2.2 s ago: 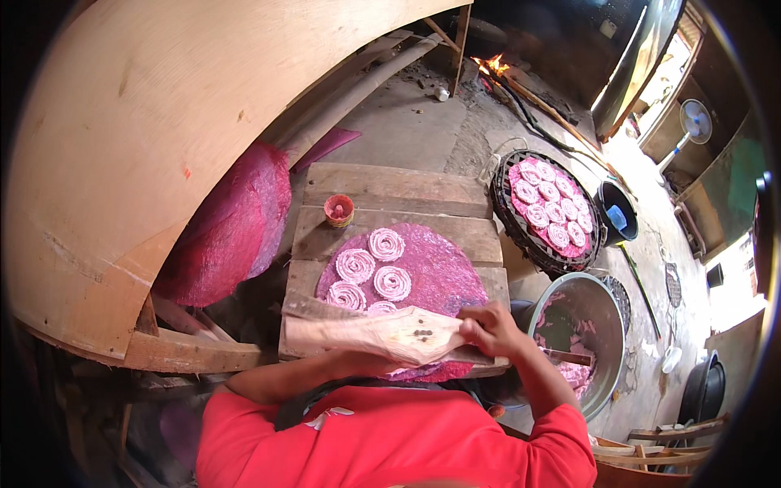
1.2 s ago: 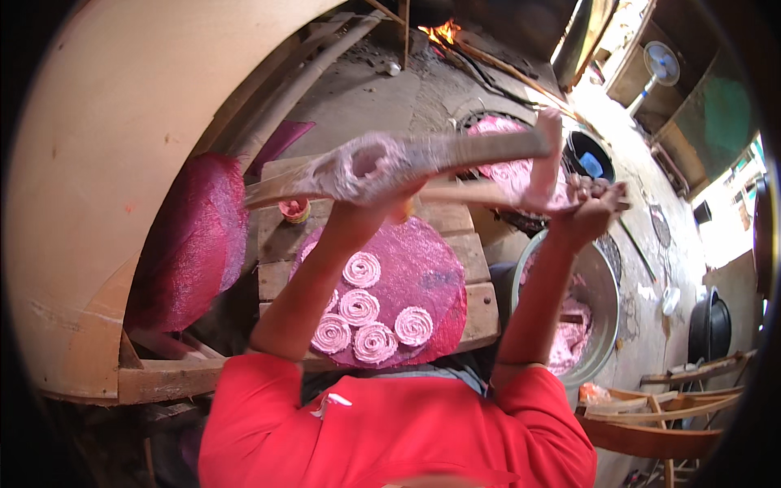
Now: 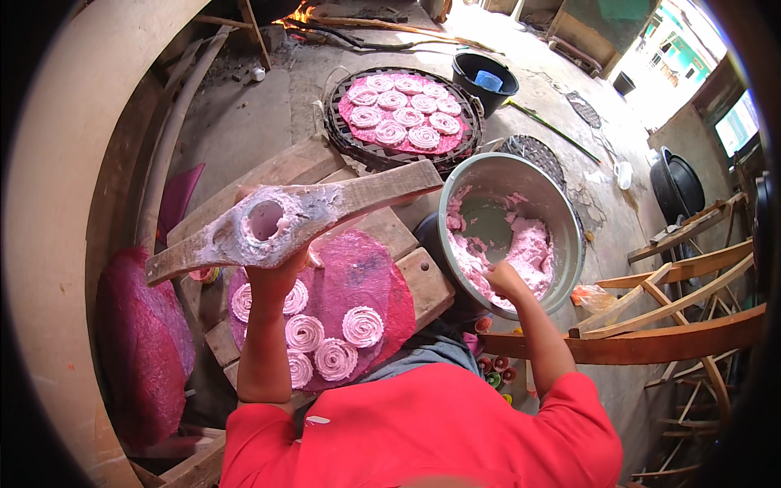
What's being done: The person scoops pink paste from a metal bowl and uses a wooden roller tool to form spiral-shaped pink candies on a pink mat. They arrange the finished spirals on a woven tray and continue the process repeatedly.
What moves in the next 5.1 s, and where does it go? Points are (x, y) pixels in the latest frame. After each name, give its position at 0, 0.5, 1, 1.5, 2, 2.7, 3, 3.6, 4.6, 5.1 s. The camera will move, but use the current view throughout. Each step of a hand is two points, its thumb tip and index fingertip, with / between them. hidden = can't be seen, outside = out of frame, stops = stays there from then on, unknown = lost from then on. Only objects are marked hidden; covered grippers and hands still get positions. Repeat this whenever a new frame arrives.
wooden press body with gold metal barrel: (269, 224) (198, 217) (250, 265) (203, 240) (230, 252) (221, 242) (199, 255) (210, 230) (319, 314) (320, 272)
wooden plunger with white rod: (315, 256) (237, 273) (169, 287) (157, 325) (155, 315) (174, 330) (240, 322) (377, 295) (341, 294) (351, 220)
paste-covered spatula with dark handle: (487, 264) (499, 253) (335, 265) (251, 303) (239, 309) (284, 260) (426, 179) (511, 288) stops
left hand: (311, 226)/(291, 207) (235, 204)/(216, 198) (268, 253)/(241, 243) (225, 235)/(210, 234) (249, 247)/(211, 240) (221, 232)/(199, 239) (208, 253)/(187, 249) (218, 242)/(229, 228) (360, 338)/(360, 303) (178, 202)/(230, 151)
right hand: (488, 272)/(489, 282) (511, 261)/(513, 257) (416, 224)/(396, 210) (388, 227)/(337, 207) (329, 253)/(283, 243) (333, 279)/(313, 253) (485, 250)/(466, 221) (398, 252)/(340, 282) (384, 322)/(340, 264) (409, 197)/(382, 281)

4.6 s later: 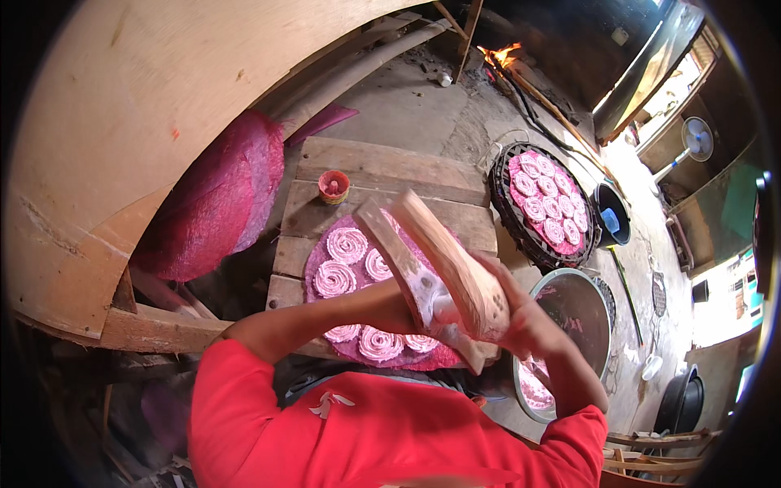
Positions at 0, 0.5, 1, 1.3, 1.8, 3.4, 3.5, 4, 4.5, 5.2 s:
wooden press body with gold metal barrel: (427, 296) (457, 267) (438, 269) (442, 265) (448, 278) (475, 290) (476, 287) (485, 281) (475, 279) (468, 280)
wooden plunger with white rod: (473, 293) (512, 249) (460, 247) (465, 246) (475, 261) (495, 275) (492, 270) (504, 266) (490, 262) (480, 261)
left hand: (443, 336)/(465, 310) (394, 125)/(465, 132) (375, 180)/(402, 182) (368, 169)/(396, 173) (379, 172)/(400, 177) (419, 193)/(443, 204) (417, 196)/(441, 205) (425, 182)/(444, 191) (419, 177)/(433, 188) (408, 178)/(415, 192)
right hand: (509, 330)/(474, 273) (553, 263)/(478, 308) (493, 268)/(468, 290) (500, 272)/(481, 292) (509, 281)/(495, 319) (522, 283)/(502, 317) (520, 282)/(503, 316) (529, 282)/(516, 315) (521, 282)/(508, 313) (456, 300)/(452, 305)

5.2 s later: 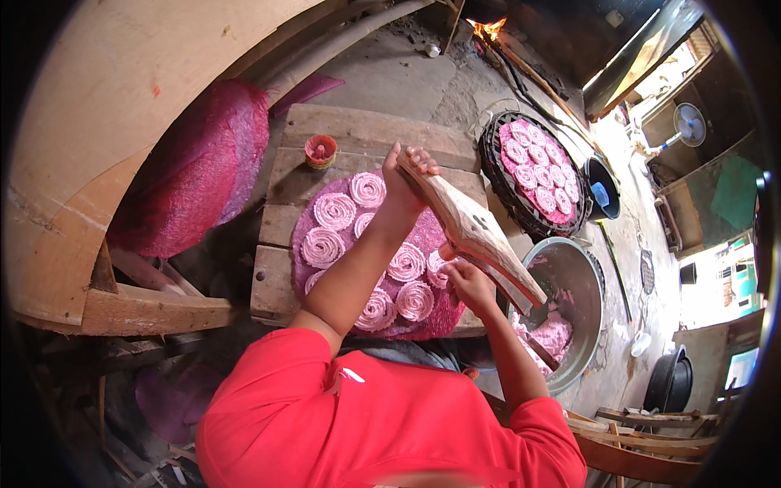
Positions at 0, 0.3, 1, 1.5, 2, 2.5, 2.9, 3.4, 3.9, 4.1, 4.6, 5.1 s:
wooden press body with gold metal barrel: (461, 245) (447, 227) (429, 205) (433, 213) (430, 189) (424, 201) (278, 228) (251, 257) (244, 259) (244, 260) (245, 261) (352, 276)
wooden plunger with white rod: (473, 226) (461, 215) (441, 187) (444, 202) (442, 170) (431, 184) (305, 266) (265, 290) (259, 291) (258, 290) (259, 291) (302, 281)
left hand: (398, 141)/(405, 154) (382, 109)/(397, 131) (352, 113)/(371, 125) (366, 127)/(375, 140) (353, 88)/(356, 106) (338, 93)/(342, 114) (147, 141)/(190, 232) (96, 205)/(164, 301) (97, 215)/(164, 302) (97, 216)/(164, 302) (105, 216)/(172, 305) (134, 184)/(180, 248)
right hand: (449, 267)/(444, 273) (480, 243)/(460, 253) (477, 201)/(473, 241) (479, 212)/(473, 250) (443, 198)/(423, 205) (425, 224)/(432, 220) (420, 220)/(422, 213) (421, 209)/(422, 197) (416, 213)/(416, 192) (414, 211)/(417, 189) (420, 238)/(425, 216) (399, 263)/(401, 227)

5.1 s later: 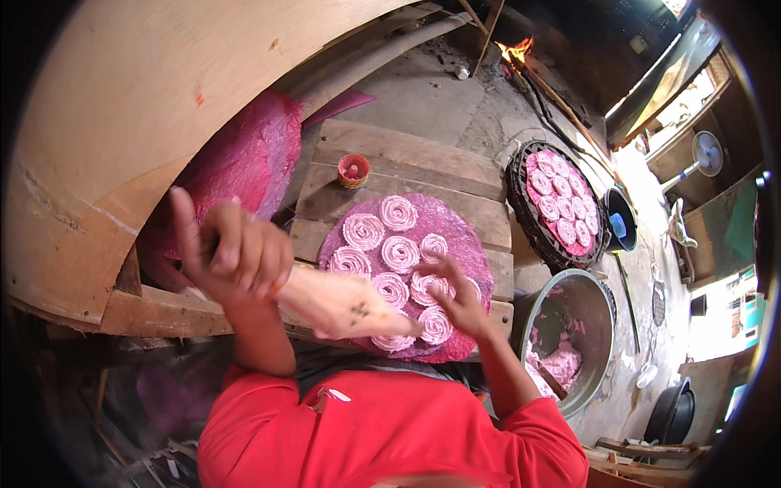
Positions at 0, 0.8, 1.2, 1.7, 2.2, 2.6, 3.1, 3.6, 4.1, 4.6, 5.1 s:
wooden press body with gold metal barrel: (382, 300) (452, 309) (469, 271) (440, 196) (343, 153) (352, 139) (435, 135) (323, 91) (337, 181) (341, 164) (372, 156)
wooden plunger with white rod: (339, 305) (445, 295) (495, 299) (548, 219) (466, 213) (454, 246) (399, 273) (364, 241) (476, 179) stops
paste-covered spatula with dark handle: (549, 379) (549, 379) (549, 379) (549, 379) (549, 379) (537, 373) (515, 295) (463, 281) (456, 258) (507, 263) (523, 281)
left hand: (169, 191)/(219, 264) (450, 318)/(466, 304) (453, 316)/(463, 307) (452, 198)/(462, 169) (370, 138)/(373, 150) (369, 113)/(400, 127) (448, 128)/(455, 167) (326, 81)/(356, 109) (364, 140)/(368, 134) (369, 123)/(379, 126) (388, 121)/(392, 127)
right hand: (425, 289)/(428, 253) (498, 248)/(472, 226) (463, 305)/(471, 259) (618, 254)/(616, 237) (478, 265)/(463, 237) (536, 375)/(537, 378) (540, 336)/(537, 307) (496, 306)/(486, 286) (451, 301)/(452, 278) (499, 301)/(499, 281) (516, 328)/(514, 310)

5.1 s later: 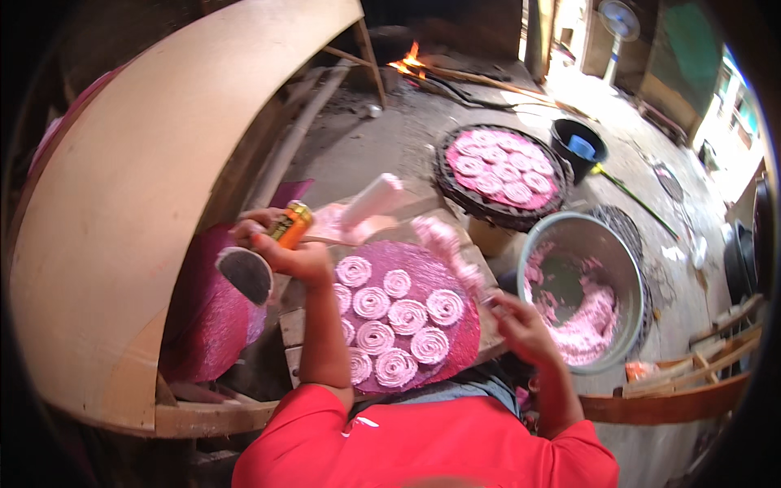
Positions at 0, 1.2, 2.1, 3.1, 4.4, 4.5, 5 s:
wooden press body with gold metal barrel: (259, 256) (327, 262) (357, 248) (307, 229) (311, 222) (310, 221) (285, 221)
wooden plunger with white rod: (348, 222) (408, 236) (268, 286) (243, 308) (256, 292) (247, 291) (345, 298)
paste-covered spatula with dark handle: (466, 271) (551, 316) (376, 271) (343, 239) (369, 273) (468, 225) (576, 340)
left hand: (250, 231)/(265, 228) (337, 257)/(317, 238) (371, 247)/(351, 231) (322, 224)/(298, 230) (320, 216)/(306, 212) (312, 224)/(299, 220) (302, 227)/(297, 218)
right hand: (495, 313)/(486, 297) (549, 320)/(552, 319) (437, 273)/(407, 253) (442, 235)/(408, 217) (423, 304)/(407, 284) (514, 289)/(498, 265) (487, 306)/(480, 295)

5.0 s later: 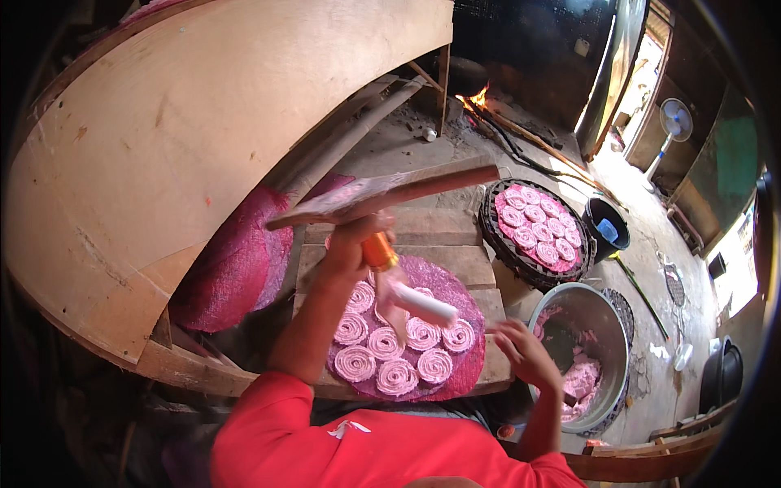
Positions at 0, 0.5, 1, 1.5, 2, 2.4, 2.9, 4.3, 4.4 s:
wooden press body with gold metal barrel: (364, 205) (371, 265) (403, 344) (460, 332) (499, 292) (468, 299) (460, 267) (465, 297) (476, 291)
wooden plunger with white rod: (395, 295) (495, 307) (452, 331) (554, 312) (535, 271) (507, 274) (492, 246) (500, 275) (508, 271)
left hand: (380, 217)/(375, 207) (390, 268)/(392, 249) (426, 376)/(431, 360) (454, 319)/(482, 243) (490, 191)/(518, 193) (450, 211)/(479, 216) (425, 180)/(456, 180) (428, 202)/(459, 203) (443, 199)/(471, 201)
right hand: (501, 343)/(496, 332) (522, 291)/(480, 276) (441, 384)/(456, 300) (545, 346)/(462, 376) (570, 307)/(487, 331) (532, 297)/(486, 330) (523, 271)/(487, 293) (528, 300)/(489, 319) (536, 301)/(501, 318)

